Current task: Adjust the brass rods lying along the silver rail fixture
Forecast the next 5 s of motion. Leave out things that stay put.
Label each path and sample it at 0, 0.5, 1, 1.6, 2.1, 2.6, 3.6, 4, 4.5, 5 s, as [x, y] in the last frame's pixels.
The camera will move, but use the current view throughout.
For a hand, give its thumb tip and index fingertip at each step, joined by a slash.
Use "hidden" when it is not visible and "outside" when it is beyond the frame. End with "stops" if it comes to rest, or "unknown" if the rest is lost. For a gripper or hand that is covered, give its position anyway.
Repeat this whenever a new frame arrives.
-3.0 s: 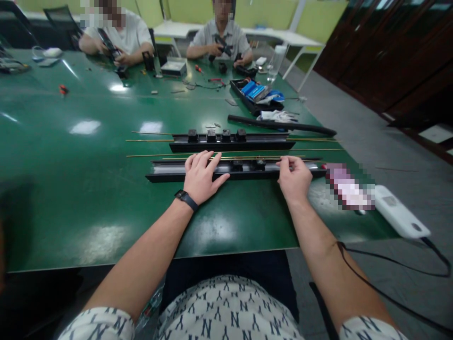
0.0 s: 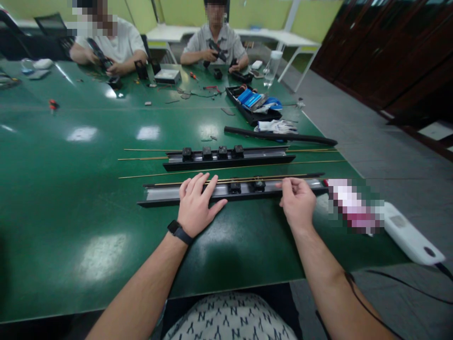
right hand: [285, 178]/[283, 182] [285, 176]/[280, 180] [285, 175]/[286, 182] [296, 174]/[298, 181] [298, 175]/[300, 181] [298, 174]/[300, 182] [297, 172]/[300, 181] [293, 173]/[295, 182] [288, 175]/[290, 183] [290, 174]/[289, 181]

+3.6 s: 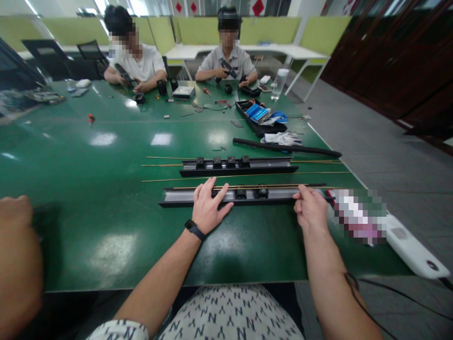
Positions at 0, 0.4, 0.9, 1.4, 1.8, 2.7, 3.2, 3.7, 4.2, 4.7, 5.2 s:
right hand: [298, 182]/[301, 191] [295, 183]/[297, 191] [290, 184]/[293, 192] [292, 183]/[292, 190] [286, 184]/[285, 190] [286, 183]/[283, 189] [283, 184]/[278, 189] [297, 183]/[292, 188] [293, 185]/[288, 186] stops

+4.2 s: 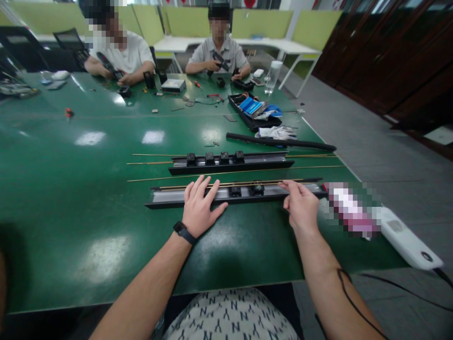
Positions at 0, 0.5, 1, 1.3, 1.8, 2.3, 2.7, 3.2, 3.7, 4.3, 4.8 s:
thin brass rod: [239, 184] [239, 184] [238, 184] [236, 185] [233, 185] [230, 186] [229, 186] [227, 186] stops
right hand: [289, 181]/[283, 181] [288, 181]/[282, 181] [287, 181]/[281, 182] [282, 181]/[276, 182] stops

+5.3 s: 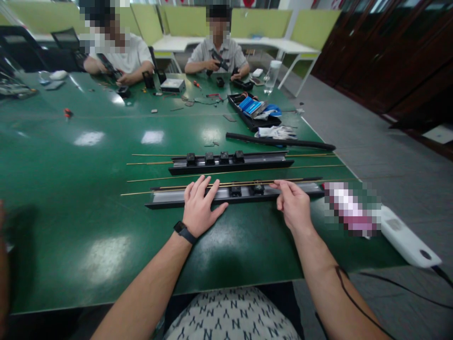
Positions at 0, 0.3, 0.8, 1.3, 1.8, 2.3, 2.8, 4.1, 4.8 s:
thin brass rod: [224, 186] [223, 186] [223, 186] [221, 187] [222, 187] [222, 186] [220, 187] [217, 187] [214, 188]

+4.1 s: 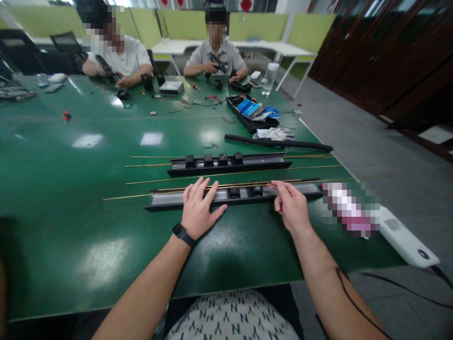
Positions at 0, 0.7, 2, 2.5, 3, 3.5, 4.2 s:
thin brass rod: [217, 188] [213, 189] [210, 189] [208, 190] [206, 190] [202, 190] [200, 191]

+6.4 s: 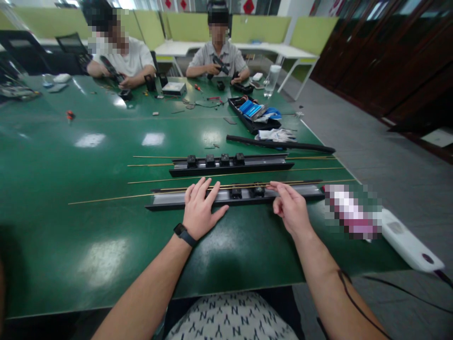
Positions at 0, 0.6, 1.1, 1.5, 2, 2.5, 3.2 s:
thin brass rod: [192, 192] [191, 191] [189, 190] [187, 191] [184, 191] [182, 192] [177, 191]

